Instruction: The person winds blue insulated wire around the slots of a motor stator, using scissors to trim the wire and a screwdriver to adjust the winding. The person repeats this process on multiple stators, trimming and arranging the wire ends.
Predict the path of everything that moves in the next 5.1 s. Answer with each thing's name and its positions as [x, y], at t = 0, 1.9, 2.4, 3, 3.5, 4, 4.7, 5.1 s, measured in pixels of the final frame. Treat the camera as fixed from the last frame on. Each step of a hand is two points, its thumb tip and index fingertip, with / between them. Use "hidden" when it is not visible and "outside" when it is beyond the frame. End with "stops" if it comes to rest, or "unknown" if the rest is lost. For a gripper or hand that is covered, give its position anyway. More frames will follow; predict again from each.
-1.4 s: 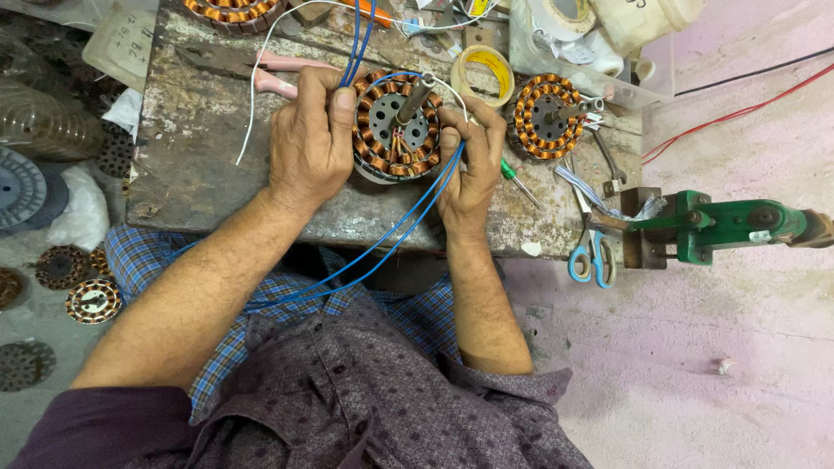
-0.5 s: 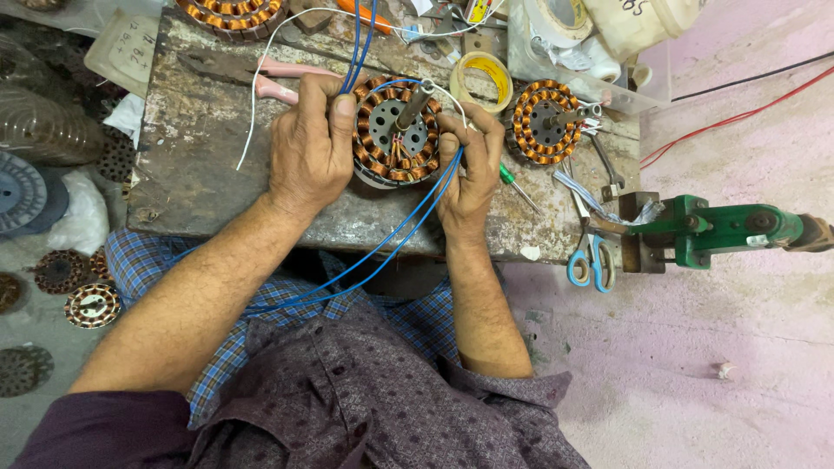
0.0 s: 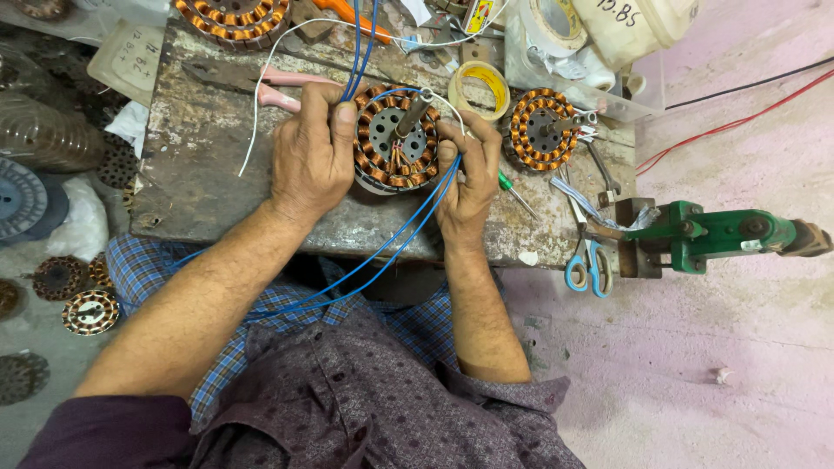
blue insulated wire leads: [394, 249] outside outside outside [149, 188] [395, 268] [394, 315] [386, 313]
left hand: [348, 104]/[345, 96] outside outside outside [180, 265]/[188, 255] [385, 317]/[380, 309] [343, 248]/[353, 242] [332, 181]/[323, 172]
right hand: [441, 144]/[443, 124] outside unknown

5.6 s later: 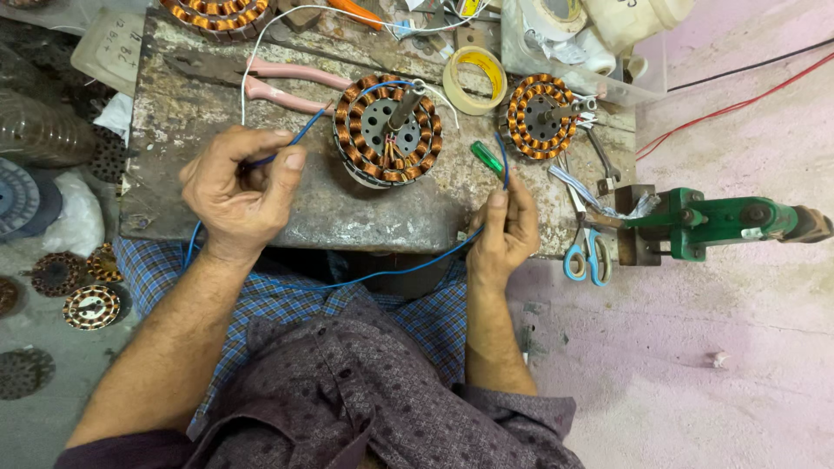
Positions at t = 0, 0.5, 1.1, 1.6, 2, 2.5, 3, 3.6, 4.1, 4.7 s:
left hand: [296, 149]/[278, 141] [312, 162]/[293, 152] [308, 159]/[289, 147] [306, 158]/[287, 146] [305, 158]/[285, 146] [309, 151]/[288, 138] [325, 149]/[306, 136] [317, 133]/[300, 126] stops
right hand: [498, 195]/[510, 175] [492, 193]/[499, 174] [487, 191]/[495, 173] [489, 190]/[496, 172] [489, 190]/[498, 170] [486, 190]/[495, 171] [486, 191]/[494, 172] [487, 189]/[494, 171] [478, 184]/[489, 162] [470, 178]/[482, 154]

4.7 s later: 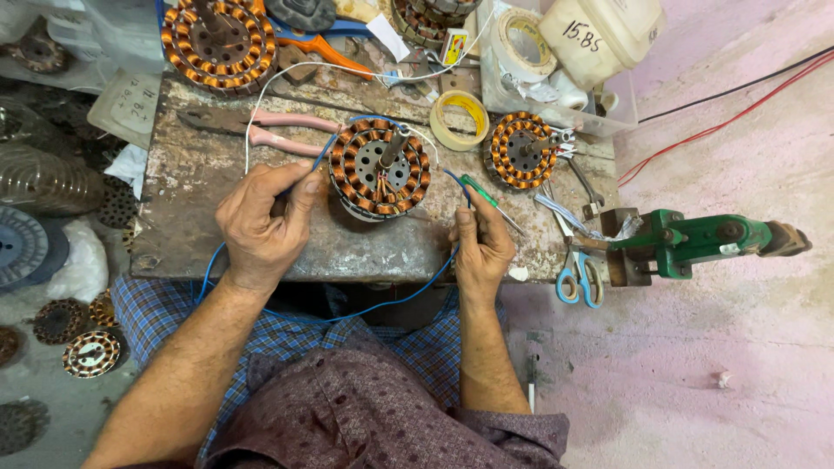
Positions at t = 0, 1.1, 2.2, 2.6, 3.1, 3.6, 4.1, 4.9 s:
left hand: [316, 176]/[303, 169] [358, 184]/[342, 171] [351, 181]/[335, 170] [348, 185]/[334, 174] [348, 185]/[334, 175] [341, 179]/[329, 171] stops
right hand: [460, 212]/[470, 190] [458, 210]/[468, 188] [462, 213]/[474, 190] [462, 213]/[475, 191] [461, 215]/[475, 193] [464, 212]/[475, 190] [456, 208]/[469, 185] [470, 218]/[487, 200]

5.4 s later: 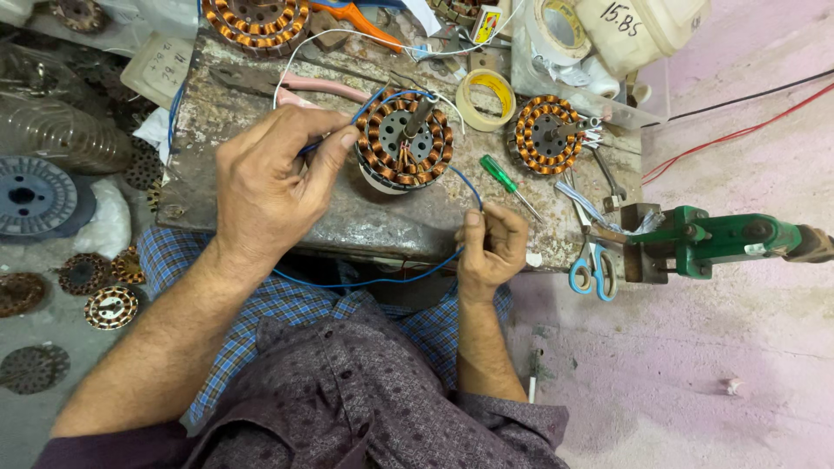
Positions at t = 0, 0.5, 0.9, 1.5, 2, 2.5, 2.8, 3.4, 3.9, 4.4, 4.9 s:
blue insulated wire leads: [362, 283] [363, 276] [362, 270] [366, 278] [362, 269] [367, 266] [370, 270] [365, 265] [360, 266] [395, 294] [333, 271]
left hand: [354, 133]/[344, 125] [344, 130]/[334, 122] [341, 157]/[330, 146] [371, 153]/[360, 135] [344, 155]/[335, 146] [341, 148]/[332, 140] [343, 147]/[333, 142] [343, 149]/[334, 141] [342, 151]/[333, 142] [319, 221]/[320, 205] [328, 266]/[344, 272]
right hand: [475, 213]/[491, 207] [476, 206]/[490, 198] [491, 203]/[503, 197] [483, 206]/[496, 198] [486, 206]/[500, 200] [486, 205]/[500, 198] [486, 203]/[498, 198] [476, 189]/[493, 179] [464, 183]/[480, 171] [442, 250]/[463, 247] [343, 302]/[362, 285]

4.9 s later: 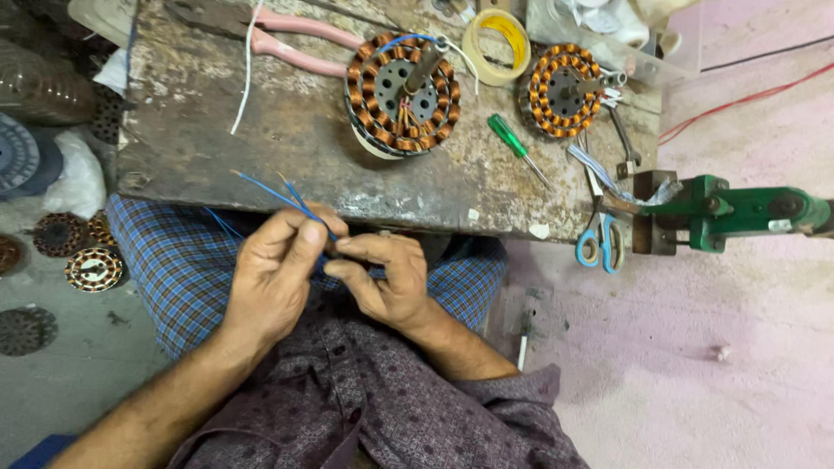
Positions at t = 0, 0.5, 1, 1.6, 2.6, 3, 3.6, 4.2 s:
blue insulated wire leads: [319, 232] [311, 178] [317, 177] [320, 182] [329, 186] [322, 191] [323, 190] [329, 189]
copper-wound stator with blue and white leads: [401, 96] [385, 96] [396, 133] stops
blue-handled scissors: [598, 219] [598, 219] [598, 219] [595, 223] [518, 284] [474, 300] [510, 217] [519, 206]
left hand: [313, 227]/[331, 233] [281, 129]/[307, 138] [290, 130]/[308, 142] [293, 124]/[311, 137] [302, 132]/[320, 145] [297, 132]/[315, 145] [299, 136]/[315, 147] [308, 138]/[323, 146]
right hand: [331, 265]/[351, 246] [445, 130]/[473, 82] [439, 227]/[470, 180] [594, 250]/[607, 225] [557, 293]/[548, 265] [497, 274]/[488, 265] [475, 199]/[499, 197] [471, 191]/[501, 198]

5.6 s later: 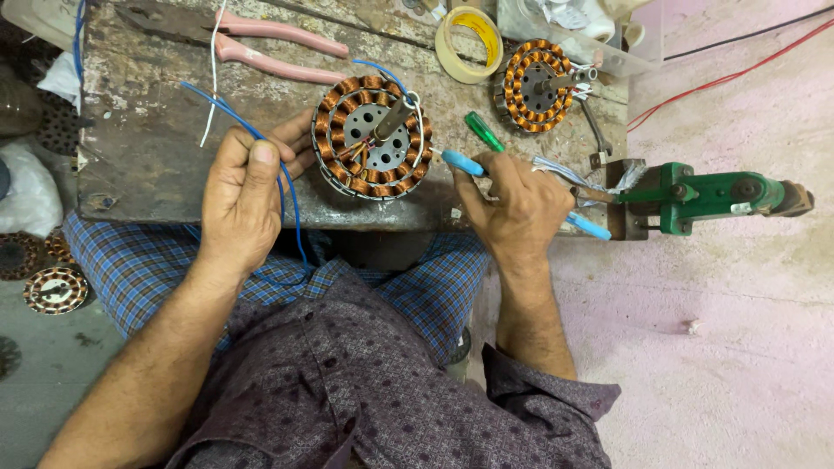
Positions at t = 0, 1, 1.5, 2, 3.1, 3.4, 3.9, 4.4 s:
blue-handled scissors: [508, 186] [517, 167] [513, 157] [517, 156] [504, 122] [511, 111] [492, 99] [492, 101]
left hand: [266, 146]/[284, 154] [264, 144]/[282, 154] [262, 143]/[280, 154] [259, 142]/[277, 150] [255, 135]/[276, 145] [253, 134]/[275, 146] [251, 135]/[272, 145] [248, 132]/[267, 144]
right hand: [457, 169]/[484, 169] [462, 148]/[488, 150] [459, 141]/[478, 136] [459, 137]/[481, 137] [442, 112]/[467, 113] [446, 94]/[469, 96] [428, 98]/[447, 88] [424, 91]/[446, 84]

